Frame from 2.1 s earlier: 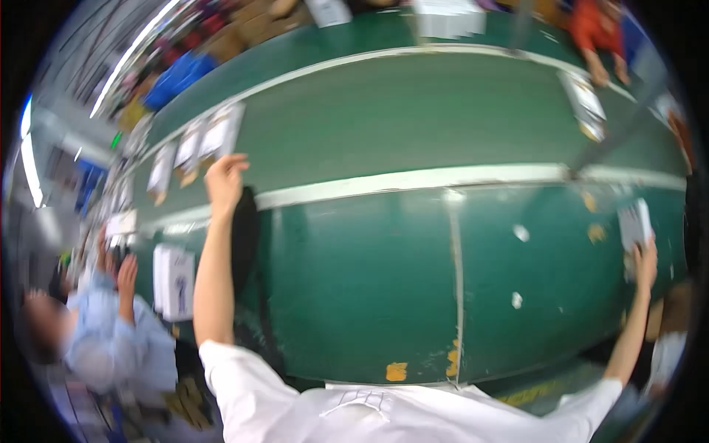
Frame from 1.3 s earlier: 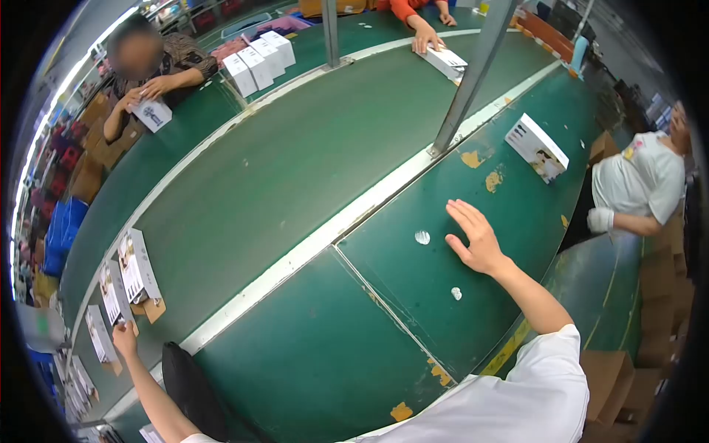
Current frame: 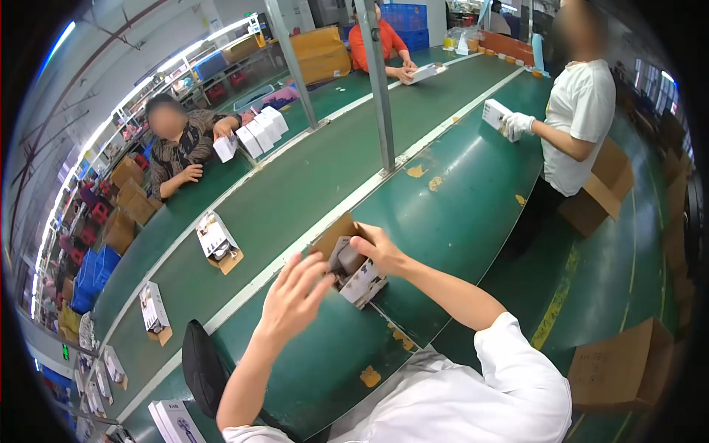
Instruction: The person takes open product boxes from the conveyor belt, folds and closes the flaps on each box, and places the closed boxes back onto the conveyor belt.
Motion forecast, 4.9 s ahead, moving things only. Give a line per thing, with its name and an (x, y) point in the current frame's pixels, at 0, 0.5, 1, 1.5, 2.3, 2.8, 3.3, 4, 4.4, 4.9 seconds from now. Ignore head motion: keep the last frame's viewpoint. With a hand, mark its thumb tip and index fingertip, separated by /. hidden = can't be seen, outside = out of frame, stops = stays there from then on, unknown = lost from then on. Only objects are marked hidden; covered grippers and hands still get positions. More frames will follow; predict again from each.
white fan product box: (354, 264) (311, 231) (295, 201) (290, 163) (452, 194) (443, 177) (239, 198) (239, 198) hidden hidden
white fan product box: hidden hidden hidden (109, 364) (109, 364) (109, 364) (123, 368) (128, 364) (122, 362) (135, 391)
left hand: (320, 287)/(326, 277) (318, 270)/(307, 254) (337, 284)/(320, 276) (321, 286)/(297, 261) (210, 348)/(213, 339) (139, 368)/(133, 369) (140, 388)/(133, 388) (136, 378)/(136, 384) (116, 376)/(112, 372) (149, 405)/(146, 404)
right hand: (349, 240)/(337, 234) (341, 247)/(326, 240) (339, 278)/(325, 263) (341, 283)/(323, 257) (478, 209)/(476, 178) (455, 182)/(459, 162) (282, 311)/(271, 287) (248, 379)/(235, 354) (222, 386)/(218, 367) (166, 379)/(172, 347)

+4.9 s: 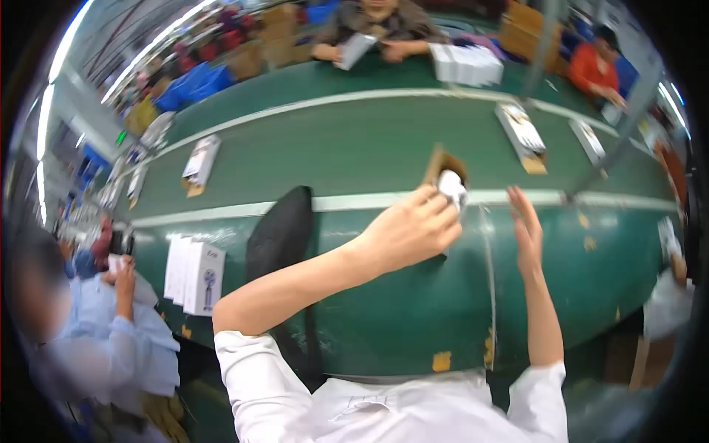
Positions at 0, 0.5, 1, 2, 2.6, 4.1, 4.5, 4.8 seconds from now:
white fan product box: (446, 197) (501, 248) (496, 231) (486, 244) (512, 278) (604, 228) stops
left hand: (434, 227)/(437, 225) (473, 239)/(480, 224) (488, 277)/(482, 247) (480, 252)/(475, 223) (500, 261)/(500, 245) (456, 255)/(462, 253) (363, 197)/(358, 191) (259, 170)/(249, 167)
right hand: (518, 220)/(517, 189) (535, 242)/(506, 225) (501, 272)/(502, 251) (477, 262)/(490, 242) (523, 291)/(536, 258) (543, 229)/(542, 213) (474, 234)/(477, 219) (466, 239)/(465, 224)

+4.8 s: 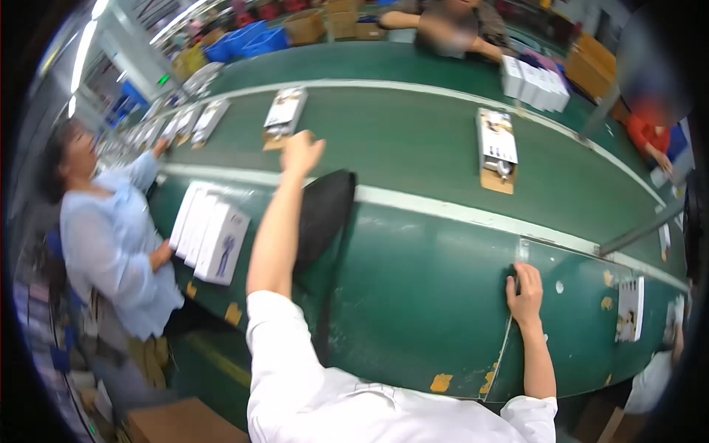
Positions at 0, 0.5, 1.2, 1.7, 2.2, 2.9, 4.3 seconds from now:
white fan product box: (285, 113) (298, 106) (377, 327) (429, 311) (465, 264) (442, 281) (617, 283)
left hand: (322, 143)/(311, 137) (307, 133)/(296, 136) (378, 290)/(382, 290) (411, 272)/(427, 244) (425, 321)/(422, 288) (433, 292)/(444, 247) (379, 220)/(380, 212)
right hand: (514, 279)/(518, 264) (513, 270)/(513, 257) (474, 272)/(483, 225) (482, 289)/(466, 260) (437, 317)/(448, 291) (444, 303)/(489, 275) (624, 293)/(634, 280)

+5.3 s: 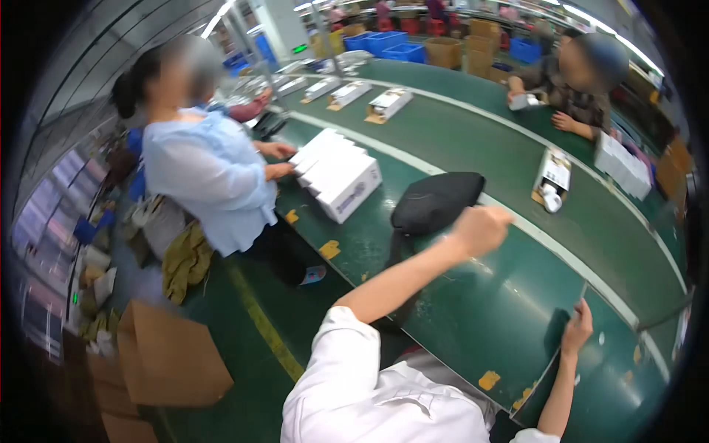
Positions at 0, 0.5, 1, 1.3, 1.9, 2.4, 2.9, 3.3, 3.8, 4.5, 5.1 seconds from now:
white fan product box: (390, 103) (390, 103) (418, 108) (416, 110) (471, 166) (470, 209) (474, 176) (475, 174) (483, 189) (597, 298) (599, 296)
left hand: (501, 226)/(510, 220) (435, 151)/(428, 142) (415, 132)/(403, 127) (411, 128)/(406, 127) (461, 194)/(473, 194) (463, 202)/(482, 201) (471, 231)/(471, 211) (468, 224)/(468, 216) (455, 197)/(458, 189) (463, 225)/(472, 224) (467, 218)/(469, 212)
right hand: (579, 314)/(583, 299) (565, 307)/(575, 297) (557, 305)/(555, 291) (540, 289)/(541, 278) (532, 212)/(536, 198) (521, 229)/(514, 218) (476, 233)/(480, 213) (473, 228)/(475, 214) (458, 233)/(485, 213) (598, 320)/(615, 312) (591, 289)/(602, 280)

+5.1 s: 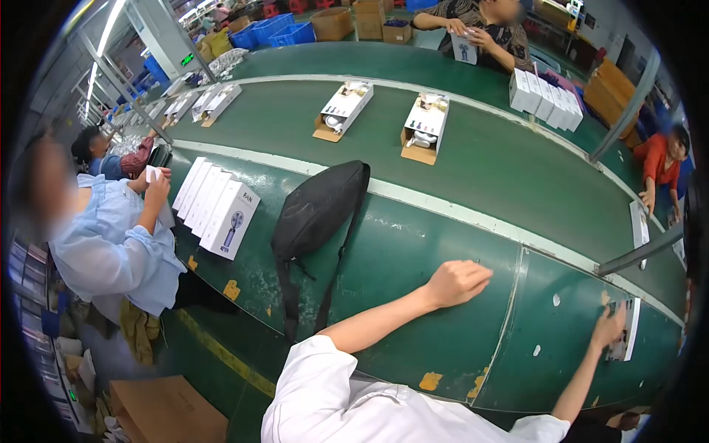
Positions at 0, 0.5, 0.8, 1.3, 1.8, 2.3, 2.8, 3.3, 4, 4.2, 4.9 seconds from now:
white fan product box: (624, 329) (635, 317) stops
white fan product box: (345, 107) (383, 109) (400, 110) (576, 242) (570, 284) (549, 275) (549, 272) (552, 284) (555, 295) (591, 313) (575, 321)
left hand: (486, 281)/(489, 273) (391, 136)/(371, 131) (393, 131)/(390, 128) (516, 244)/(528, 246) (487, 254)/(497, 238) (512, 315)/(513, 281) (515, 305)/(510, 289) (494, 295)/(491, 262) (465, 294)/(474, 276) (453, 290)/(463, 275) (389, 267)/(392, 258)
right hand: (612, 309)/(624, 300) (524, 279)/(532, 265) (525, 277)/(532, 266) (550, 263)/(557, 240) (579, 286)/(552, 259) (519, 315)/(531, 289) (519, 312)/(526, 290) (503, 316)/(516, 291) (551, 321)/(576, 303) (592, 332)/(614, 319) (466, 262)/(469, 254)

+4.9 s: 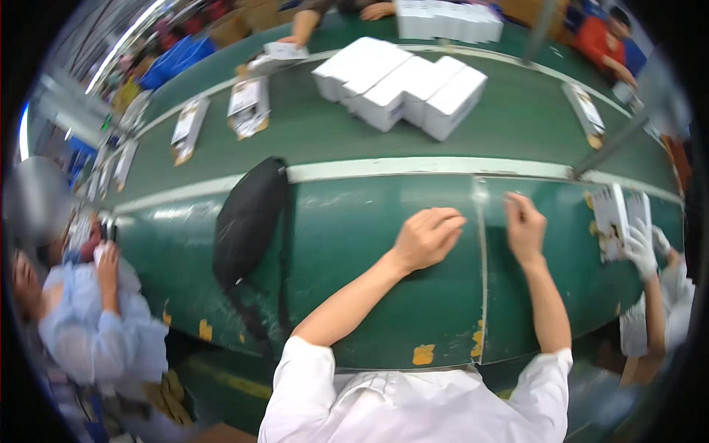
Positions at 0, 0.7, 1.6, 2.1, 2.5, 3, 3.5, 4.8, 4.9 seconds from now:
white fan product box: (189, 125) (189, 125) (189, 125) (196, 120) (196, 117) (134, 177) (121, 240) (119, 257) (122, 253)
left hand: (455, 231)/(461, 220) (435, 217)/(437, 205) (305, 192)/(306, 187) (214, 136)/(199, 139) (206, 135)/(202, 136) (136, 180)/(134, 173) (123, 256)/(105, 239) (133, 264)/(134, 256) (136, 263)/(132, 244)
right hand: (510, 202)/(510, 195) (468, 192)/(464, 192) (379, 192)/(378, 190) (323, 200)/(325, 197) (286, 203)/(288, 202) (239, 212)/(242, 207) (129, 232)/(148, 203) (141, 266)/(148, 248) (152, 269)/(154, 245)

